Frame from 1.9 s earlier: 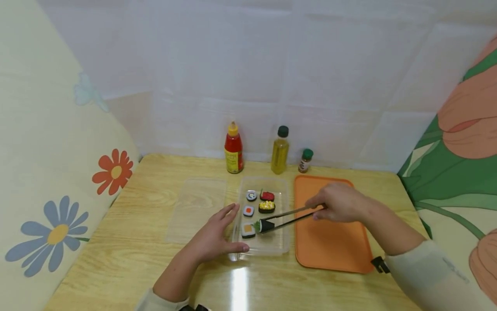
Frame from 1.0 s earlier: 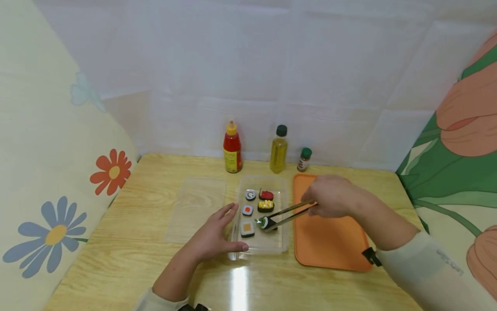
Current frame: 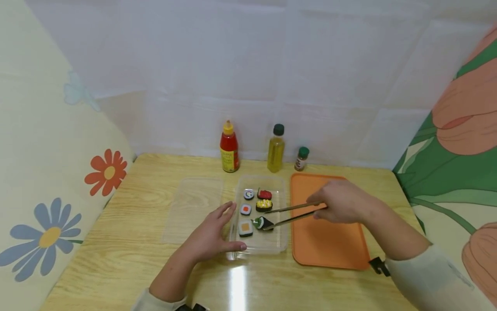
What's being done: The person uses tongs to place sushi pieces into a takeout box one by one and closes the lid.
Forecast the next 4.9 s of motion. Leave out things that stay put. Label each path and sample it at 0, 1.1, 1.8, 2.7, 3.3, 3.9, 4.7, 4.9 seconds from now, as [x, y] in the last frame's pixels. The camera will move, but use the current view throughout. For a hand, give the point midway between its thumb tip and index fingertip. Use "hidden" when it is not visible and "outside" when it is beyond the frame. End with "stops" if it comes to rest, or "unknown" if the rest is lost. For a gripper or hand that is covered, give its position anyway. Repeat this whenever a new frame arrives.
metal tongs: [300, 211] [321, 220] [350, 226] [382, 231] [394, 234] [392, 240] stops
right hand: [293, 210] [319, 224] [347, 234] [377, 241] [389, 242] [384, 246] [379, 242] [376, 237]

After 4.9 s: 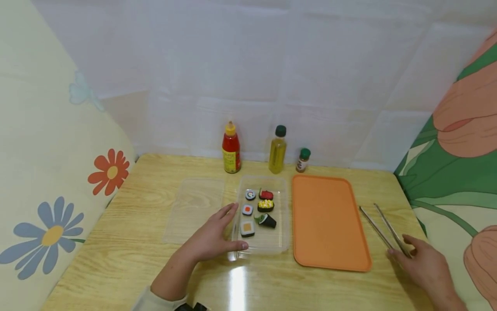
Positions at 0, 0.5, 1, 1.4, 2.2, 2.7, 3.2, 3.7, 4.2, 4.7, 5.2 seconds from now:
right hand: [377, 239] [359, 231] [336, 225] [320, 222] [275, 220] [246, 223] [211, 228] [181, 240] [186, 232] [189, 229] [185, 232]

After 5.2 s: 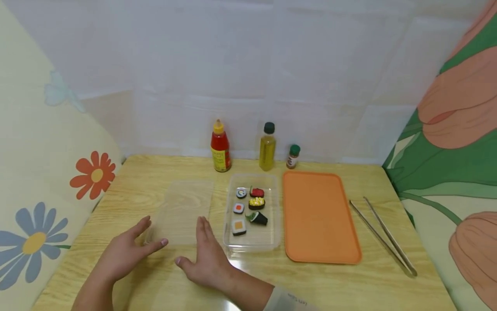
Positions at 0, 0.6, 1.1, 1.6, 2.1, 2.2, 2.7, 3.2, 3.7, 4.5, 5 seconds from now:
clear plastic lid: [182, 213] [176, 207] [184, 200] [194, 194] [212, 203] [216, 204] [242, 207] [249, 207] [251, 209] stops
left hand: [144, 226] [136, 212] [134, 200] [144, 191] [164, 189] [168, 188] [197, 184] [209, 182] [213, 185] stops
right hand: [175, 234] [183, 219] [198, 208] [215, 199] [234, 192] [237, 191] [254, 193] [258, 193] stops

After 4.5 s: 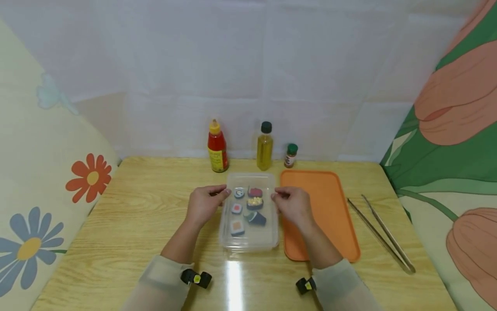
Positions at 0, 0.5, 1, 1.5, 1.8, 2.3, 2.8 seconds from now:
left hand: [213, 187] [213, 187] [212, 190] [211, 207] [212, 215] [212, 216] [210, 206]
right hand: [257, 192] [258, 192] [259, 193] [259, 206] [257, 214] [257, 215] [261, 204]

